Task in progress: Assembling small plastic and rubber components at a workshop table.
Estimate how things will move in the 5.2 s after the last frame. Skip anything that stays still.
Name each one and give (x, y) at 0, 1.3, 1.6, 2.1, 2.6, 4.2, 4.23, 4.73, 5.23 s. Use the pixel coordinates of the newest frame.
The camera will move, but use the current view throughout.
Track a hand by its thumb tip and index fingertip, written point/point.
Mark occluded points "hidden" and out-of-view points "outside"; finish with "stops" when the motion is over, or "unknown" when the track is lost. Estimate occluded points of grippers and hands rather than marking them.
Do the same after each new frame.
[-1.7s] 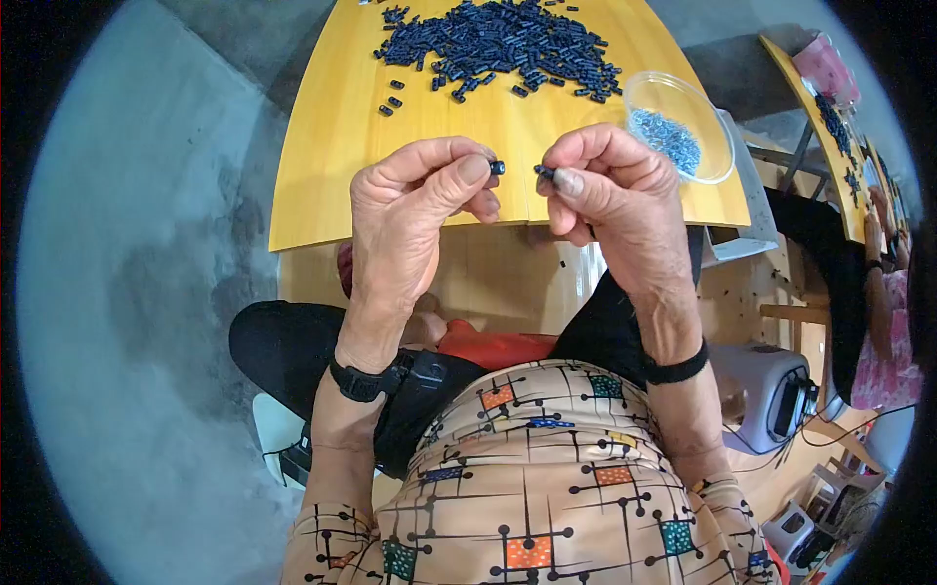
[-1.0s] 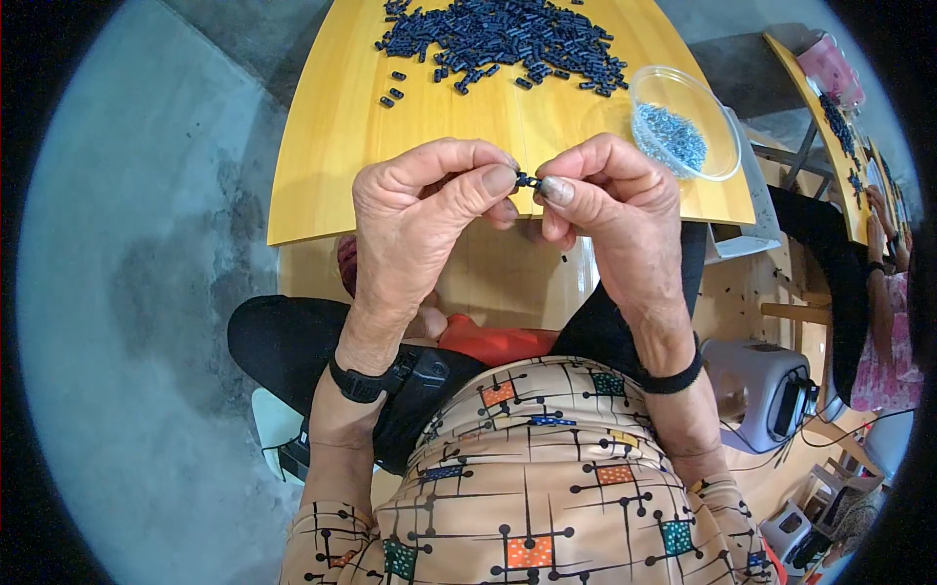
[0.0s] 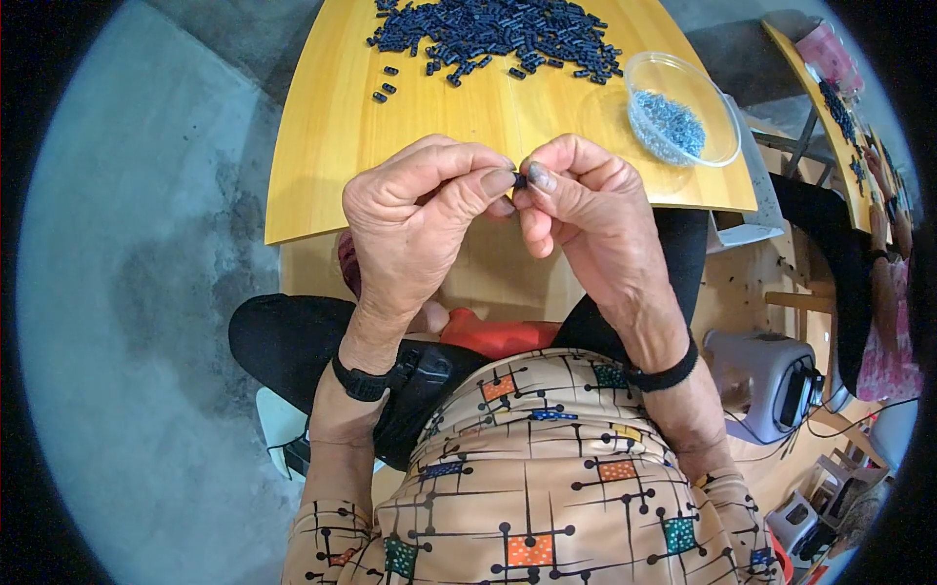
black plastic tube housing: (518, 180) (526, 194) (532, 199) (542, 203) (534, 213) (562, 239) (567, 240) (580, 242) (581, 251)
left hand: (503, 177)/(501, 168) (513, 197)/(514, 175) (519, 203)/(521, 174) (519, 209)/(526, 177) (505, 219)/(515, 213) (535, 232)/(546, 245) (538, 234)/(550, 244) (559, 249)/(558, 262) (582, 264)/(567, 280)
right hand: (542, 171)/(533, 172) (560, 192)/(537, 185) (559, 192)/(518, 189) (579, 202)/(525, 190) (577, 220)/(527, 197) (586, 265)/(497, 252) (589, 266)/(498, 249) (618, 274)/(526, 269) (616, 262)/(537, 289)

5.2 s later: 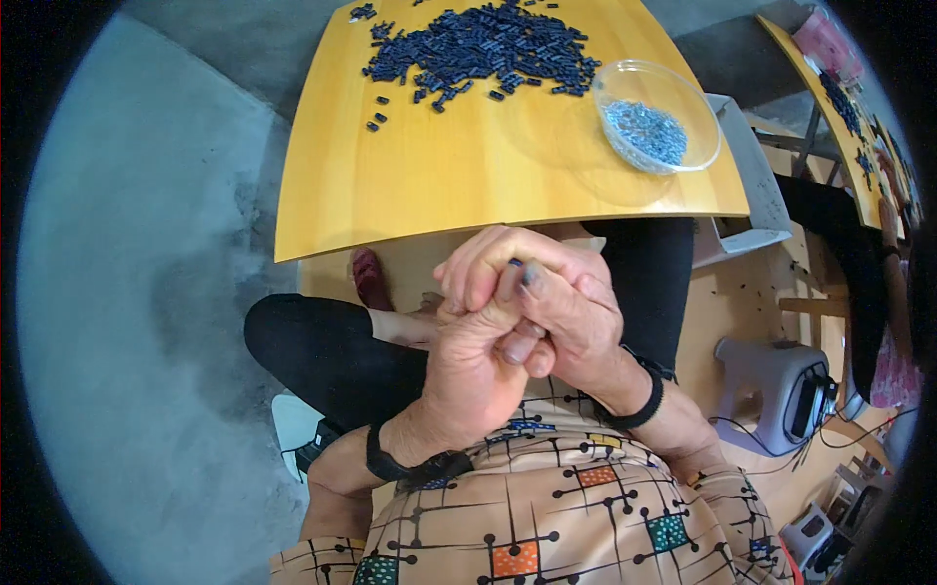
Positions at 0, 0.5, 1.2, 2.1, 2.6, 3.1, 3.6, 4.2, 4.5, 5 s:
black plastic tube housing: (517, 265) (594, 251) (671, 239) hidden hidden hidden hidden hidden hidden hidden
left hand: (519, 277)/(509, 292) (570, 235)/(572, 246) (634, 255)/(652, 275) (376, 136)/(369, 113) (396, 122)/(390, 101) (433, 111)/(434, 81) (457, 88)/(462, 65) (434, 90)/(439, 68) (442, 60)/(452, 45) (440, 80)/(449, 66)
right hand: (536, 274)/(484, 301) (597, 225)/(545, 264) (696, 234)/(640, 229) (794, 195)/(786, 187) (582, 217)/(573, 187) (529, 191)/(522, 146) (526, 186)/(516, 135) stops

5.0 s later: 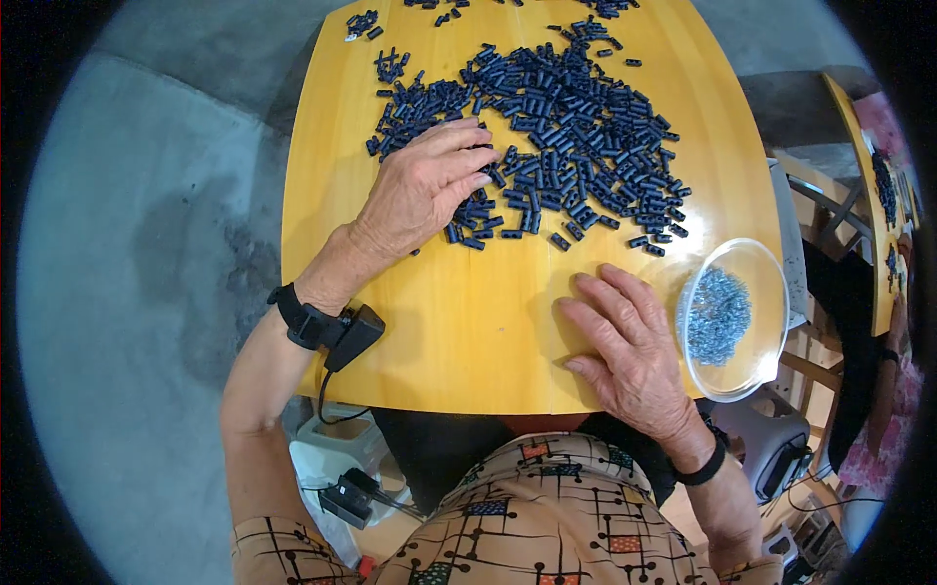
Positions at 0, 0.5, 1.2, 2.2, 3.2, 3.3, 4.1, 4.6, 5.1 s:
black plastic tube housing: hidden hidden hidden hidden (536, 327) (536, 327) (561, 299) stops
pile of black plastic parts: (549, 139) (542, 145) (542, 164) (540, 151) (543, 178) (542, 180) stops
left hand: (479, 177)/(492, 154) (492, 227)/(509, 207) (509, 357)/(522, 309) (483, 240)/(502, 198) (463, 313)/(469, 283) (454, 317)/(458, 288) (449, 287)/(445, 262) (485, 255)/(486, 240) (454, 283)/(456, 270)
right hand: (580, 365)/(577, 308) (578, 363)/(580, 305) (577, 362)/(577, 305) (579, 362)/(580, 303) (578, 361)/(580, 302) (578, 360)/(579, 302) (576, 305)/(575, 292) (585, 316)/(584, 290) (589, 317)/(584, 288)

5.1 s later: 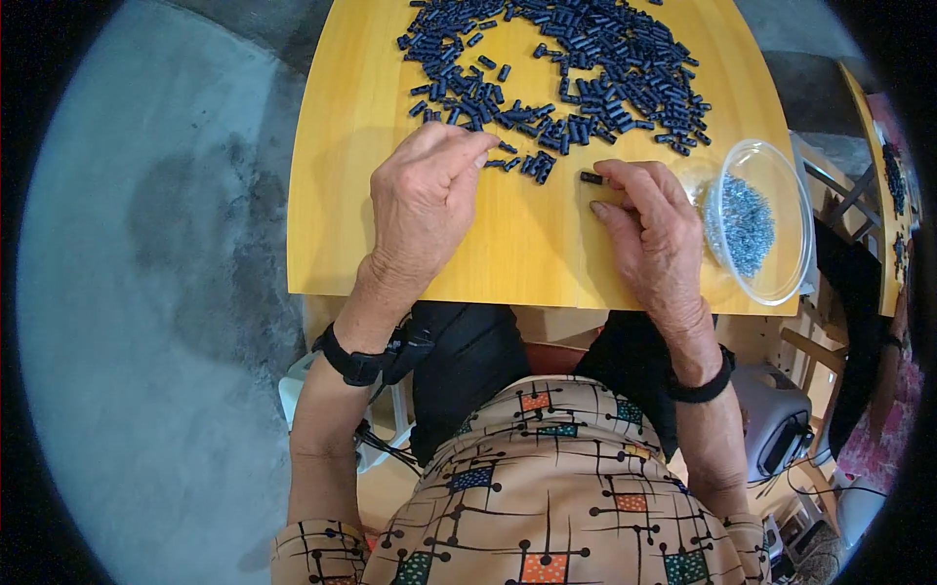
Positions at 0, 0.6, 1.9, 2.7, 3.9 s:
black plastic tube housing: (590, 177) (590, 177) (590, 177) (600, 211) (622, 298)
small black plastic plunger: hidden hidden (510, 167) (582, 193) (671, 310)
left hand: (480, 157)/(484, 142) (491, 188)/(489, 158) (486, 182)/(484, 173) (571, 195)/(577, 181) (595, 285)/(618, 264)
right hand: (617, 208)/(613, 172) (622, 218)/(622, 180) (615, 203)/(619, 172) (614, 220)/(618, 209) (726, 329)/(736, 294)

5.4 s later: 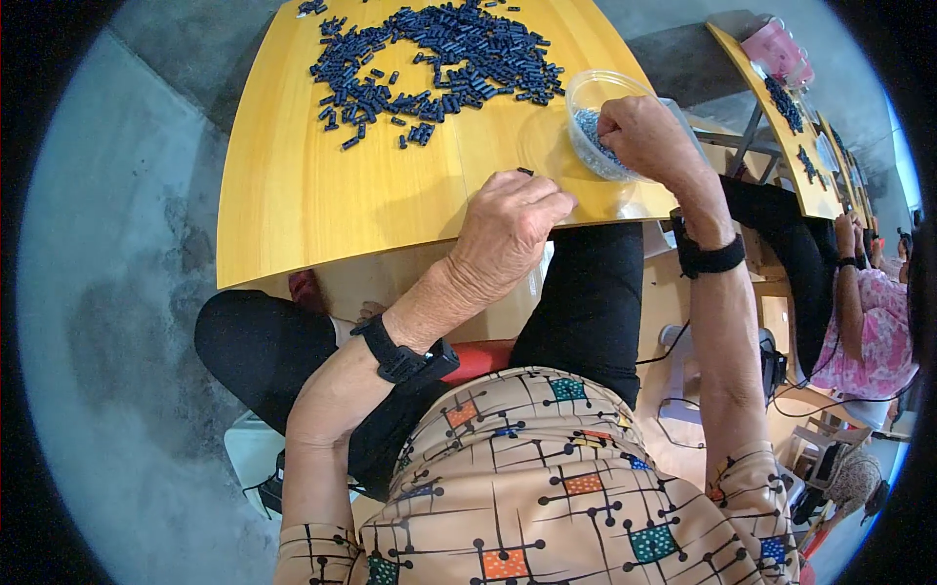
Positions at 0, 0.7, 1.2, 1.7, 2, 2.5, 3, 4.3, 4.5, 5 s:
black plastic tube housing: hidden hidden (534, 169) (526, 177) (530, 190) (529, 208) (528, 217) (446, 175) (443, 181) (448, 184)
small black plastic plunger: (526, 171) (526, 171) (526, 171) (526, 171) (526, 171) (526, 171) (526, 171) (526, 171) (526, 171) (510, 185)
small metal spring: hidden (637, 116) (624, 157) (594, 187) (579, 197) (549, 210) hidden hidden hidden hidden
left hand: (549, 214)/(567, 204) (520, 191)/(529, 177) (530, 183)/(529, 157) (521, 192)/(525, 166) (525, 203)/(525, 177) (519, 217)/(521, 197) (520, 225)/(520, 206) (437, 177)/(445, 172) stops
right hand: (614, 129)/(611, 131) (647, 111)/(638, 109) (639, 152)/(626, 145) (611, 180)/(594, 164) (590, 194)/(572, 184) (563, 207)/(550, 202) (540, 217)/(540, 210) (526, 168)/(519, 140) (535, 158)/(523, 132) (521, 153)/(522, 143)

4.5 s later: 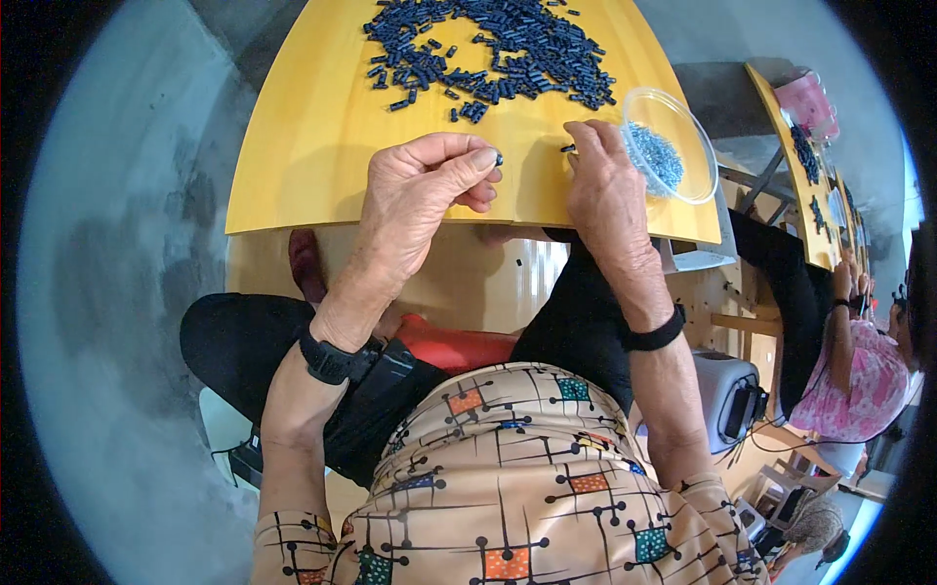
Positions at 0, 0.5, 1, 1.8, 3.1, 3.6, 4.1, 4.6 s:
black plastic tube housing: (498, 159) (505, 163) (504, 174) (516, 198) (517, 207) (517, 208) (529, 217) (549, 204)
small black plastic plunger: (568, 148) (559, 164) (546, 188) (536, 202) hidden (527, 213) hidden hidden
left hand: (486, 153)/(492, 151) (491, 159)/(498, 154) (488, 167)/(498, 161) (502, 190)/(506, 180) (509, 205)/(511, 197) (510, 191)/(514, 184) (518, 189)/(519, 150) (500, 175)/(522, 199)
right hand: (579, 158)/(573, 130) (564, 150)/(567, 141) (572, 170)/(542, 177) (562, 179)/(534, 189) (537, 191)/(523, 195) (543, 194)/(520, 198) (543, 214)/(507, 186) (578, 214)/(529, 185)

